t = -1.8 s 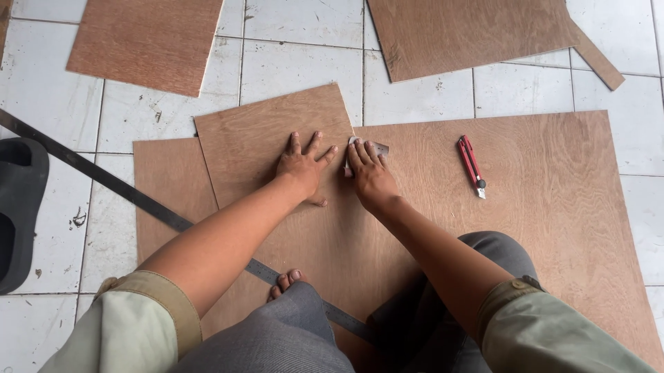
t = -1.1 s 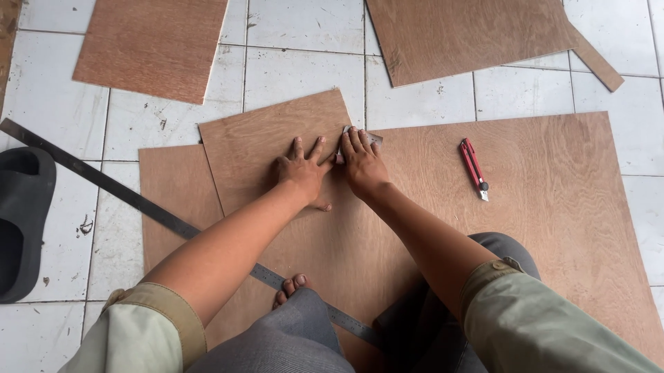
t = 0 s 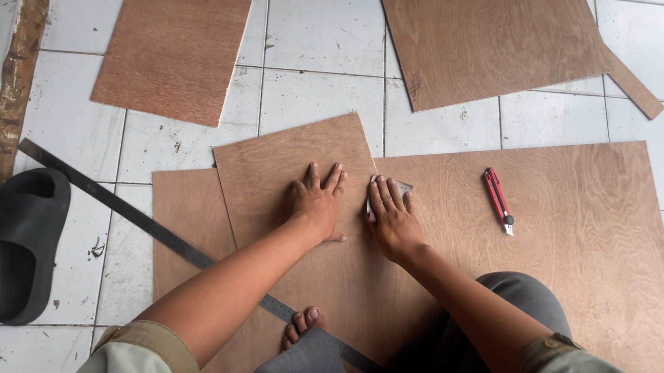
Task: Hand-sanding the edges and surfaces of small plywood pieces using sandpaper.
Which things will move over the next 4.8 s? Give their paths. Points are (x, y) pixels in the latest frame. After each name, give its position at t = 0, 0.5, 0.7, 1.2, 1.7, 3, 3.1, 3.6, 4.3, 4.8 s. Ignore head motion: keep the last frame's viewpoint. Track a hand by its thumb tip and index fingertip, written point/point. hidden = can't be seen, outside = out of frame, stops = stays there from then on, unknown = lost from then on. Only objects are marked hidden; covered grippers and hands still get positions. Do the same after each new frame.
small rectangular plywood piece: (301, 185) (300, 181) (299, 180) (297, 181) (299, 176) (307, 183) (312, 183) (306, 189) (330, 201) (313, 162)
folded piece of sandpaper: (387, 196) (375, 158) (377, 159) (379, 160) (377, 144) (377, 137) (379, 145) (397, 194) (427, 217) (393, 220)
left hand: (342, 236)/(342, 173) (342, 233)/(342, 171) (341, 234)/(341, 170) (343, 235)/(343, 171) (346, 234)/(345, 167) (350, 238)/(349, 173) (352, 240)/(351, 178) (351, 243)/(349, 178) (401, 273)/(388, 211) (331, 229)/(333, 180)
right hand: (367, 208)/(371, 179) (356, 175)/(360, 148) (357, 178)/(363, 150) (355, 182)/(363, 151) (352, 164)/(361, 133) (352, 154)/(359, 126) (359, 165)/(363, 136) (378, 213)/(380, 184) (420, 236)/(419, 210) (363, 241)/(373, 208)

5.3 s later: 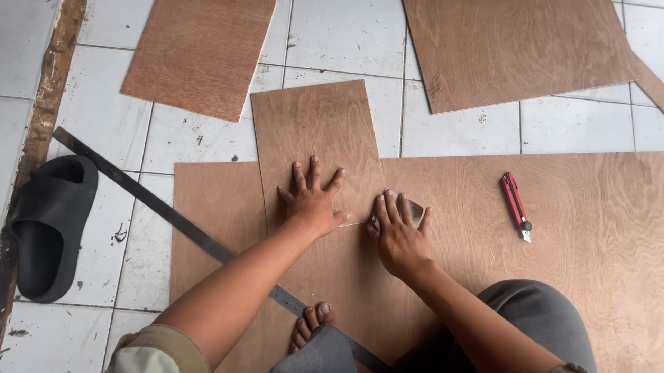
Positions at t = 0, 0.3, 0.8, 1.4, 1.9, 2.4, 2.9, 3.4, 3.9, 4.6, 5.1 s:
folded piece of sandpaper: (398, 210) (392, 189) (397, 218) (385, 167) (389, 164) (389, 168) (382, 137) (380, 116) (376, 91) (380, 118) (386, 192)
left hand: (347, 215)/(340, 172) (346, 215)/(340, 170) (344, 215)/(341, 171) (346, 217)/(347, 172) (350, 230)/(340, 165) (345, 205)/(339, 146) (344, 202)/(344, 143) (342, 199)/(343, 142) (341, 198)/(342, 140) (343, 202)/(343, 145) (341, 201)/(341, 146)
right hand: (368, 228)/(380, 200) (367, 207)/(376, 179) (374, 240)/(379, 211) (364, 179)/(373, 156) (366, 177)/(373, 153) (364, 185)/(371, 159) (357, 152)/(366, 129) (355, 129)/(364, 107) (352, 102)/(359, 83) (355, 129)/(362, 111) (365, 206)/(368, 185)

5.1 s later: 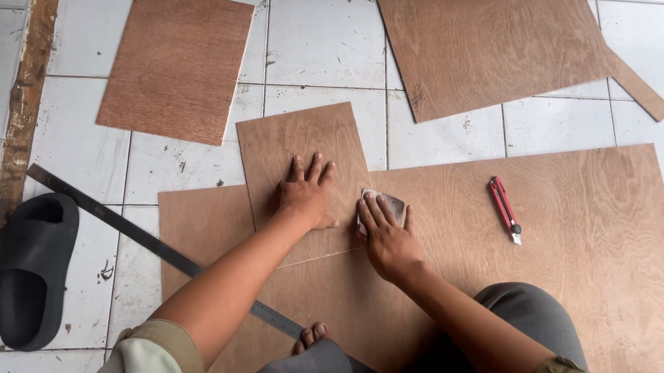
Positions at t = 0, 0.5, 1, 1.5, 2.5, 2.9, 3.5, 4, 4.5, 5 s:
small rectangular plywood piece: (309, 182) (311, 185) (313, 182) (312, 184) (313, 178) (314, 180) (310, 188) (266, 215) (269, 209) (268, 207)
folded piece of sandpaper: (380, 210) (388, 215) (402, 268) (369, 167) (362, 128) (368, 158) (441, 227) (379, 230) (366, 219) (395, 193)
left hand: (335, 222)/(330, 165) (338, 223)/(333, 166) (338, 223)/(331, 168) (336, 225)/(330, 174) (336, 220)/(332, 168) (337, 219)/(332, 168) (369, 230)/(348, 177) (326, 229)/(305, 185) (331, 248)/(330, 203) (342, 234)/(333, 175)
right hand: (360, 227)/(362, 204) (368, 238)/(370, 208) (392, 288)/(385, 260) (350, 184)/(355, 160) (343, 146)/(346, 123) (350, 179)/(353, 154) (447, 222)/(435, 231) (373, 246)/(366, 228) (346, 234)/(351, 208) (383, 209)/(390, 197)

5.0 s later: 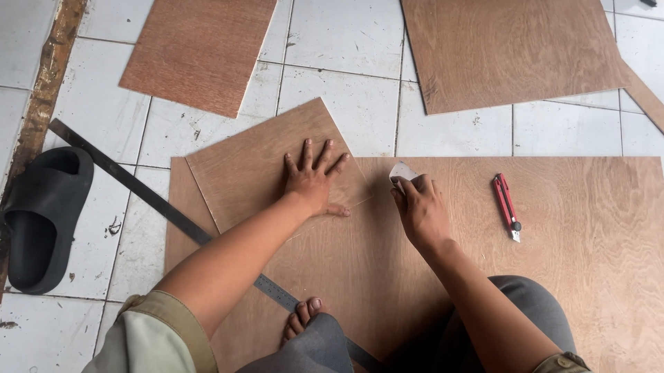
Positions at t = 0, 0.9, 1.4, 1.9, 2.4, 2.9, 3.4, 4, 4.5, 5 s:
small rectangular plywood piece: (280, 178) (294, 170) (292, 169) (294, 171) (294, 158) (292, 155) (295, 156) (295, 157) (298, 163) (293, 174)
folded piece of sandpaper: (404, 178) (387, 200) (378, 191) (383, 178) (388, 190) (369, 144) (360, 114) (354, 95) (364, 122) (388, 204)
left hand: (348, 213)/(345, 156) (351, 201)/(343, 162) (350, 201)/(342, 159) (355, 206)/(332, 155) (355, 195)/(332, 137) (355, 193)/(332, 138) (347, 190)/(334, 140) (348, 190)/(332, 138) (351, 198)/(334, 143) (351, 208)/(331, 149)
right hand: (391, 192)/(398, 182) (368, 218)/(370, 193) (357, 213)/(359, 185) (362, 196)/(366, 172) (367, 208)/(372, 182) (345, 166)/(352, 139) (337, 133)/(347, 106) (330, 111)/(340, 89) (341, 137)/(351, 115) (368, 226)/(373, 196)

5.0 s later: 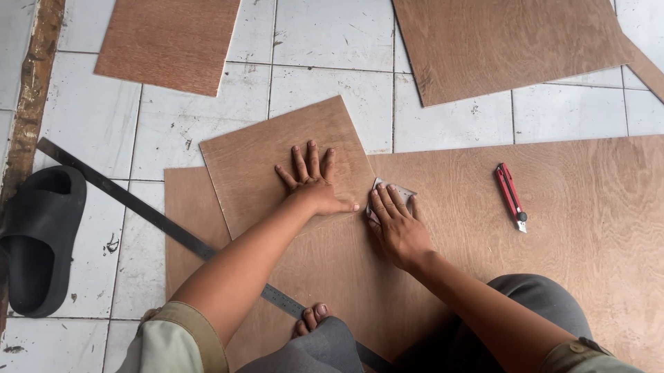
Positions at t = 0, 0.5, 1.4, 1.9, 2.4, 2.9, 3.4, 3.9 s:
small rectangular plywood piece: (290, 176) (291, 170) (286, 172) (288, 171) (290, 173) (309, 192) (303, 163) (290, 159)
folded piece of sandpaper: (389, 200) (350, 100) (356, 135) (351, 111) (391, 196) (450, 178) (428, 187) (364, 171)
left hand: (352, 206)/(328, 148) (350, 202)/(328, 144) (348, 203)/(325, 148) (349, 202)/(326, 147) (352, 200)/(326, 145) (407, 190)/(365, 155) (358, 230)/(386, 189) (340, 223)/(336, 173)
right hand: (371, 224)/(373, 193) (331, 119)/(335, 95) (337, 157)/(338, 131) (332, 131)/(333, 106) (378, 221)/(374, 195) (446, 183)/(444, 190) (421, 209)/(423, 207) (352, 190)/(352, 162)

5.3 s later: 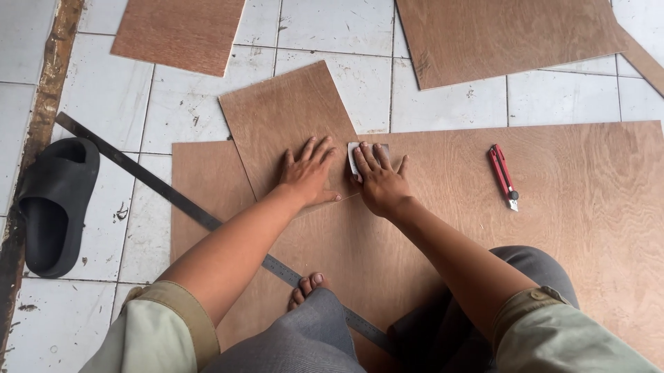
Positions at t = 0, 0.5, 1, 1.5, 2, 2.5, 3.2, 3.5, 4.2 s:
folded piece of sandpaper: (367, 160) (362, 158) (339, 96) (346, 111) (357, 130) (337, 92) (366, 165) (377, 186) (338, 97)
left hand: (338, 199)/(334, 152) (335, 206)/(322, 139) (337, 204)/(321, 137) (341, 203)/(322, 138) (341, 201)/(323, 135) (342, 201)/(325, 138) (340, 205)/(321, 139) stops
right hand: (355, 178)/(357, 152) (353, 177)/(352, 151) (321, 116)/(328, 90) (329, 131)/(335, 104) (342, 154)/(346, 123) (325, 107)/(327, 81) (359, 185)/(356, 160) (367, 209)/(368, 180) (323, 118)/(328, 91)

